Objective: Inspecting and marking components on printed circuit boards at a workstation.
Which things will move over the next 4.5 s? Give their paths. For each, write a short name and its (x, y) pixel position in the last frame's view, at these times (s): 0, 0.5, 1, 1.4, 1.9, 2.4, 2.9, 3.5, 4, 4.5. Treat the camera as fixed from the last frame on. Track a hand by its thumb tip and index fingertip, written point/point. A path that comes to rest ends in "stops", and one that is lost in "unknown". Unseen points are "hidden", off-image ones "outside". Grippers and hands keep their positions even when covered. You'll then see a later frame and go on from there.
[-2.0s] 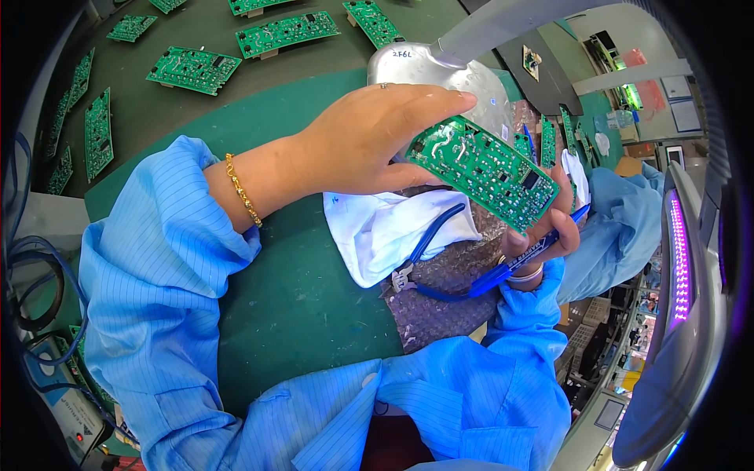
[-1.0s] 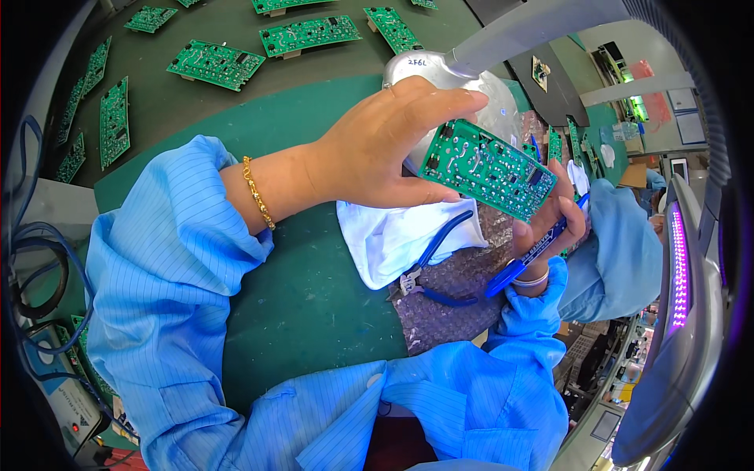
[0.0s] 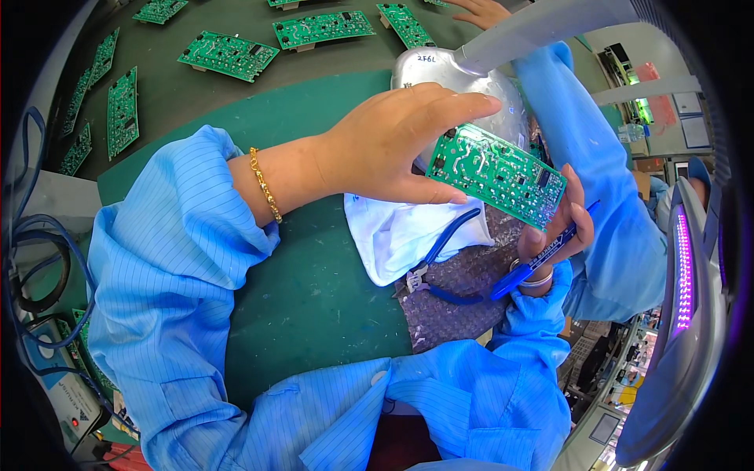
green and beige circuit board: (496, 174) (493, 178) (495, 182) (514, 182) (499, 180) (493, 175) (472, 154) stops
blue marker pen: (544, 254) (541, 252) (541, 253) (539, 254) (529, 239) (527, 241) (544, 231) (536, 220) (540, 215) (499, 205)
left hand: (455, 199)/(500, 110) (455, 197)/(495, 113) (448, 196)/(494, 113) (478, 176)/(475, 121) (449, 84)/(466, 158) (432, 64)/(466, 147) (458, 126)/(449, 125) (452, 127)/(443, 127) (451, 127)/(442, 127) (453, 131)/(449, 128)
right hand: (528, 229)/(579, 208) (541, 221)/(573, 213) (540, 223)/(565, 213) (542, 213)/(551, 203) (525, 196)/(537, 187) (522, 201)/(533, 189) (542, 197)/(522, 163) (505, 181)/(503, 186) (509, 176)/(505, 180) (465, 190)/(501, 162)

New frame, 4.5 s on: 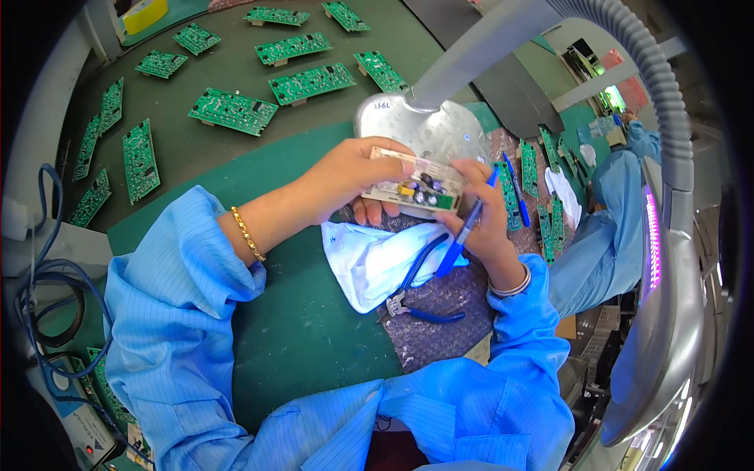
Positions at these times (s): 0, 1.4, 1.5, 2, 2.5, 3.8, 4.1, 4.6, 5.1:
green and beige circuit board: (412, 181) (478, 79) (483, 73) stops
green and beige circuit board: (382, 72) (470, 42) (527, 54) (441, 185) (444, 183) (454, 188) (450, 191) (449, 193) (445, 195)
blue marker pen: (468, 224) (526, 81) (528, 75) (467, 225) (491, 225) (513, 250) (509, 252) stops
left hand: (407, 166)/(410, 164) (410, 181)/(410, 162) (407, 213)/(416, 196) (414, 229)/(439, 164) (409, 219)/(416, 153) (406, 222)/(420, 139) (402, 222)/(411, 139) (402, 222)/(408, 139) (398, 226)/(408, 143)
right hand: (436, 217)/(462, 184) (456, 59)/(478, 44) (515, 62)/(533, 63) (441, 220)/(463, 189) (457, 216)/(499, 175) (482, 238)/(538, 205) (473, 236)/(536, 210) (475, 239)/(533, 211) (471, 243)/(532, 214)

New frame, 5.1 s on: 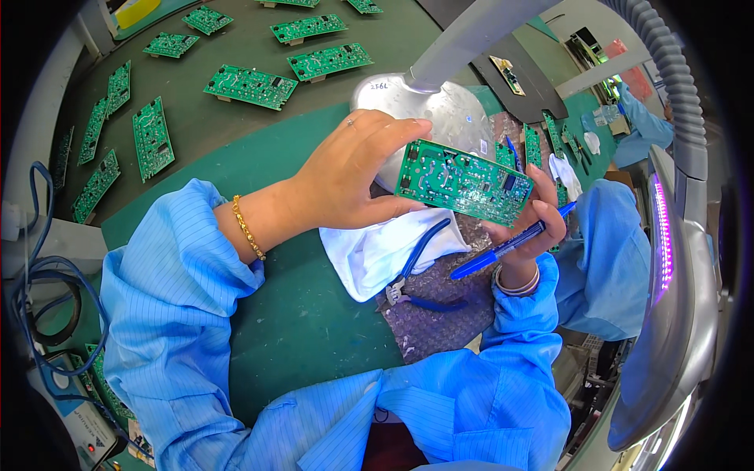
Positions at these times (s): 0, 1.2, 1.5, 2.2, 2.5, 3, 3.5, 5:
green and beige circuit board: (464, 183) (463, 172) (447, 156) (443, 174) (441, 174) (434, 187) (446, 169) (462, 161)
blue marker pen: (514, 243) (516, 228) (509, 217) (484, 216) (479, 218) (472, 222) (509, 220) (528, 221)
left hand: (413, 208)/(431, 130) (422, 203)/(439, 124) (422, 191)/(422, 97) (426, 199)/(426, 102) (425, 195)/(426, 102) (418, 208)/(431, 119) (423, 197)/(424, 101) (415, 197)/(425, 110)
right hand: (481, 228)/(541, 205) (488, 216)/(535, 180) (470, 211)/(510, 166) (439, 240)/(465, 169) (435, 241)/(461, 173) (429, 245)/(453, 186) (461, 230)/(505, 177) (489, 209)/(546, 178)

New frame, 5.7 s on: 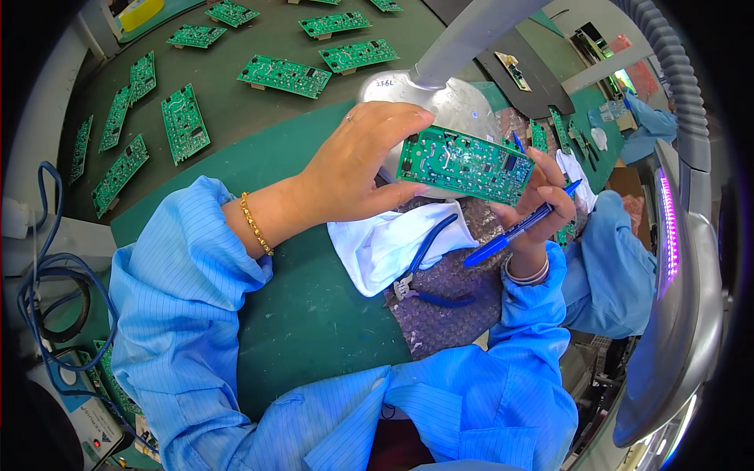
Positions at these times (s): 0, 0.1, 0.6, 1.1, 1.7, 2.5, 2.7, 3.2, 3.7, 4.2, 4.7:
green and beige circuit board: (465, 165) (465, 165) (469, 166) (465, 162) (468, 169) (455, 146) (454, 154) (447, 160) (442, 151) (437, 155) (411, 148)
blue marker pen: (522, 226) (521, 225) (522, 228) (522, 223) (525, 231) (513, 219) (510, 215) (501, 201) (486, 191) (480, 195) (525, 187)
right hand: (489, 210)/(543, 192) (487, 209)/(544, 191) (488, 207)/(546, 192) (489, 204)/(543, 179) (492, 211)/(546, 186) (504, 183)/(521, 167) (499, 177)/(520, 168) (481, 169)/(507, 156) (460, 163)/(498, 147) (459, 167)/(495, 153) (489, 158)/(488, 150)

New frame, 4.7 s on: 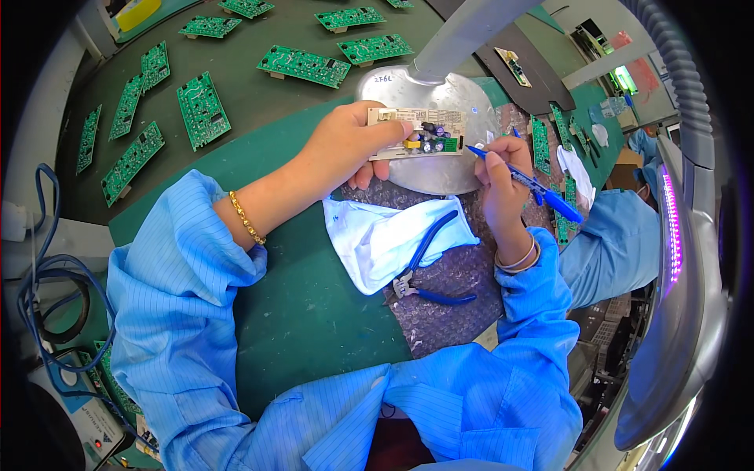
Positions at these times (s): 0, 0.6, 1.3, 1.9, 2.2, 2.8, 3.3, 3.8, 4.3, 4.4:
green and beige circuit board: (416, 133) (420, 149) (432, 161) (423, 164) (478, 143) (544, 84) (526, 76) stops
green and beige circuit board: (375, 48) (375, 48) (375, 48) (375, 48) (375, 48) (375, 48) (375, 48) (380, 46) (543, 160) (482, 209)
blue marker pen: (525, 183) (526, 186) (489, 194) (496, 208) (533, 214) (560, 97) (444, 37) (433, 46) (568, 216) (534, 245)
left hand: (408, 126)/(398, 141) (412, 131)/(403, 144) (411, 143)/(409, 152) (371, 91)/(399, 160) (369, 90)/(393, 155) (395, 132)/(399, 165) (403, 149)/(400, 174) (408, 162)/(406, 177) (412, 210)/(428, 165) (421, 216)/(433, 146)
right hand: (490, 154)/(490, 147) (484, 159)/(485, 160) (450, 183)/(487, 158) (461, 194)/(493, 163) (512, 186)/(546, 168) (558, 92)/(579, 100) (432, 38)/(432, 21) (442, 51)/(441, 39) (552, 176)/(584, 180) (505, 219)/(548, 214)

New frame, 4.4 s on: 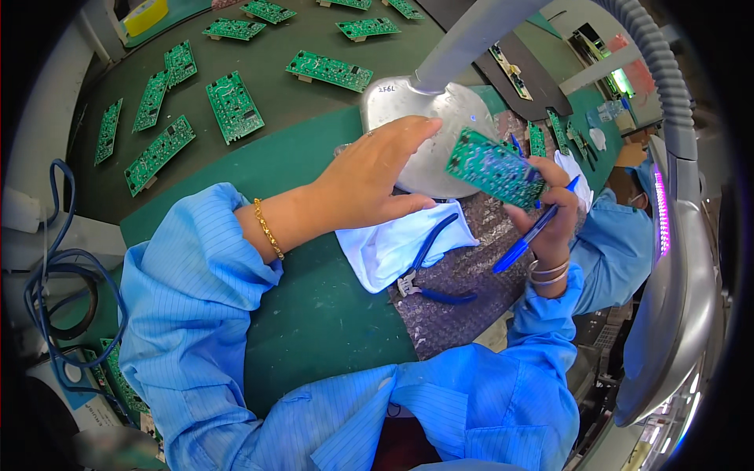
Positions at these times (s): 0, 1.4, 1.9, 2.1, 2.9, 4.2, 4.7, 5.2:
green and beige circuit board: (495, 170) (461, 179) (467, 178) (473, 175) (479, 177) (449, 171) (462, 170) (422, 143)
blue marker pen: (535, 227) (523, 246) (521, 243) (521, 243) (521, 244) (517, 243) (511, 241) (534, 195)
left hand: (428, 201)/(439, 131) (416, 207)/(437, 136) (415, 197)/(438, 136) (414, 196)/(436, 136) (413, 193)/(440, 137) (411, 208)/(419, 125) (414, 199)/(420, 141) (404, 147)/(386, 166)
right hand: (504, 207)/(544, 196) (491, 233)/(545, 208) (486, 225)/(543, 206) unknown

